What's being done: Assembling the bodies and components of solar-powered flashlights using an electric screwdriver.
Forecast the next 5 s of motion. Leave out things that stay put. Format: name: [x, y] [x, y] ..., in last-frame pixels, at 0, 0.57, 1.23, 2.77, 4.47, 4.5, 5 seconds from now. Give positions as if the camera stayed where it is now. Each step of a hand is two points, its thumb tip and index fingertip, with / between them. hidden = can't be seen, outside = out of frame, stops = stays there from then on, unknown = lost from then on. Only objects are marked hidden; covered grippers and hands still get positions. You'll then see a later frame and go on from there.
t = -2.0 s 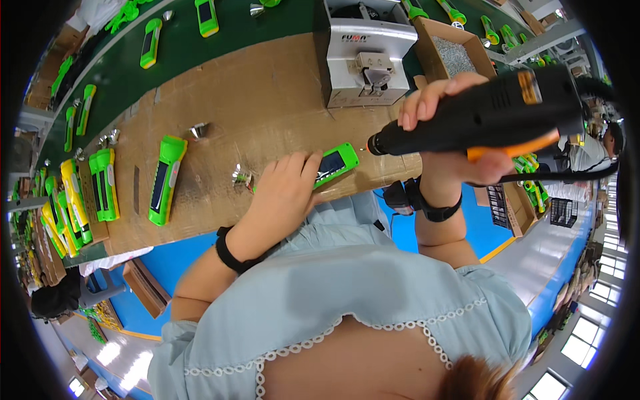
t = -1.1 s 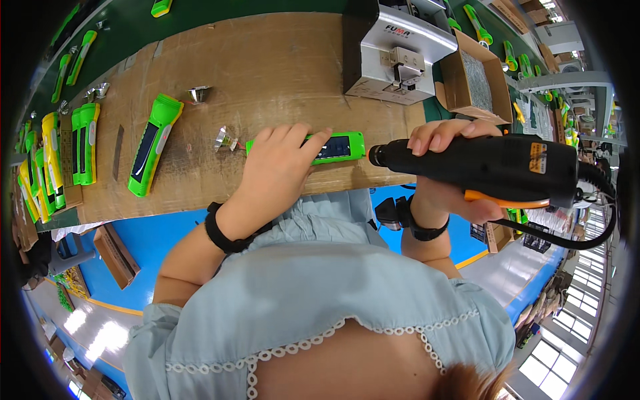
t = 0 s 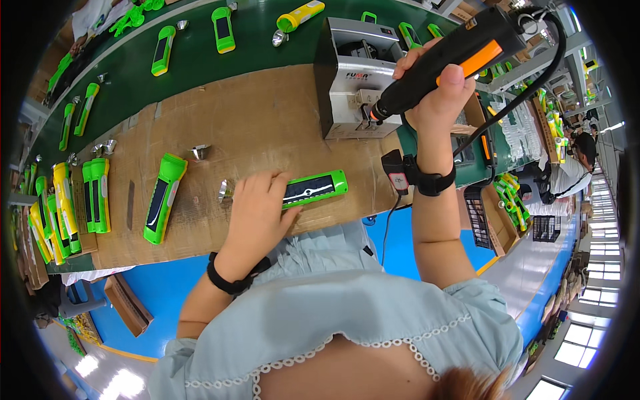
black and orange electric screwdriver: [447, 62] [431, 123] [410, 124] [373, 147] [375, 90] [370, 90] [331, 95]
green solar flashlight: [294, 192] [292, 192] [294, 194] [300, 175] stops
left hand: [295, 210]/[294, 178] [290, 210]/[286, 182] [288, 212]/[283, 183] [302, 190]/[294, 164] [290, 196]/[286, 163] stops
right hand: [453, 75]/[425, 45] [451, 156]/[404, 101] [412, 166]/[381, 112] [401, 203]/[340, 115] [393, 129]/[336, 77] [384, 129]/[331, 80] [331, 132]/[300, 98]

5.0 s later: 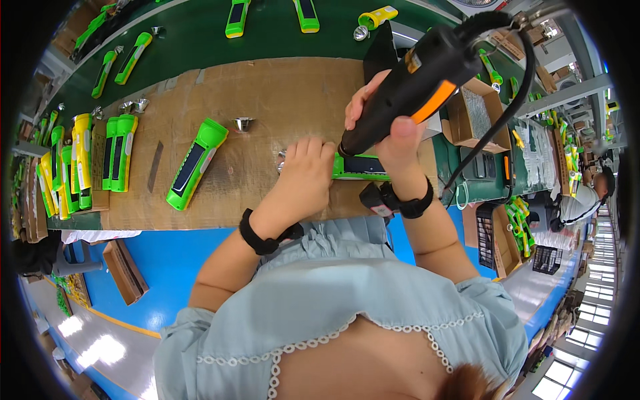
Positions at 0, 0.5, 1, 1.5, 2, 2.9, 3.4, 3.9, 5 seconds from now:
black and orange electric screwdriver: [408, 92] [395, 89] [503, 136] [488, 148] [473, 147] [512, 110] [484, 82] [490, 154] [480, 150]
green solar flashlight: [346, 167] [347, 163] [338, 48] [362, 22] stops
green solar flashlight: [306, 12] [306, 12] [306, 12] [288, 8] [309, 30] [296, 131] [350, 192] [337, 164] [331, 162]
green solar flashlight: [237, 16] [237, 16] [237, 16] [247, 10] [277, 26] [242, 105] stops
left hand: [327, 178]/[332, 148] [327, 181]/[327, 155] [342, 77]/[313, 65] [284, 30]/[260, 21] [311, 57]/[282, 47] [299, 152]/[305, 129] [330, 206]/[343, 176] [337, 178]/[332, 152] [337, 177]/[327, 151]
right hand: [409, 124]/[373, 89] [405, 128]/[373, 84] [503, 173]/[474, 110] [486, 171]/[475, 128] [474, 174]/[463, 126] [528, 116]/[511, 88] [498, 76]/[482, 66] [508, 190]/[476, 107] [500, 198]/[459, 113]

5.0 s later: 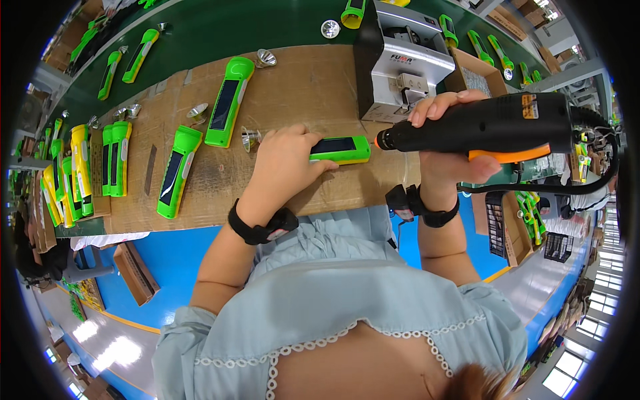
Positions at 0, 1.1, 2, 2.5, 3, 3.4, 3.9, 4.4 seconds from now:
black and orange electric screwdriver: [478, 127] [434, 139] [469, 57] [503, 82] [491, 94] [468, 100] [448, 92] [415, 81]
left hand: [330, 167]/[318, 141] [341, 180]/[330, 149] [360, 164]/[356, 139] stops
right hand: [504, 182]/[452, 88] [435, 170]/[417, 119] [489, 43]/[468, 40] [520, 97]/[484, 56] [530, 121]/[470, 68] [495, 134]/[436, 75] [462, 116]/[414, 78] [427, 95]/[388, 72]

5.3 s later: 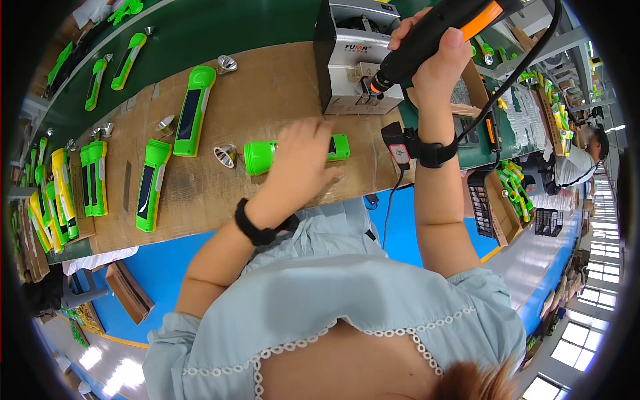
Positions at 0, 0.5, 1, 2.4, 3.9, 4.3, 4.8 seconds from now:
black and orange electric screwdriver: [440, 33] [415, 105] [355, 111] [438, 77] [352, 78] [360, 80] [370, 83]
left hand: [330, 171]/[330, 133] [306, 172]/[298, 142] [308, 170]/[300, 142] [297, 177]/[291, 143] [301, 180]/[299, 153] [304, 174]/[297, 145] [302, 163]/[296, 147]
right hand: [460, 40]/[416, 18] [495, 180]/[387, 62] [376, 161]/[325, 90] [476, 116]/[398, 56] [384, 100]/[328, 67] [393, 107]/[335, 62] [418, 116]/[340, 63]

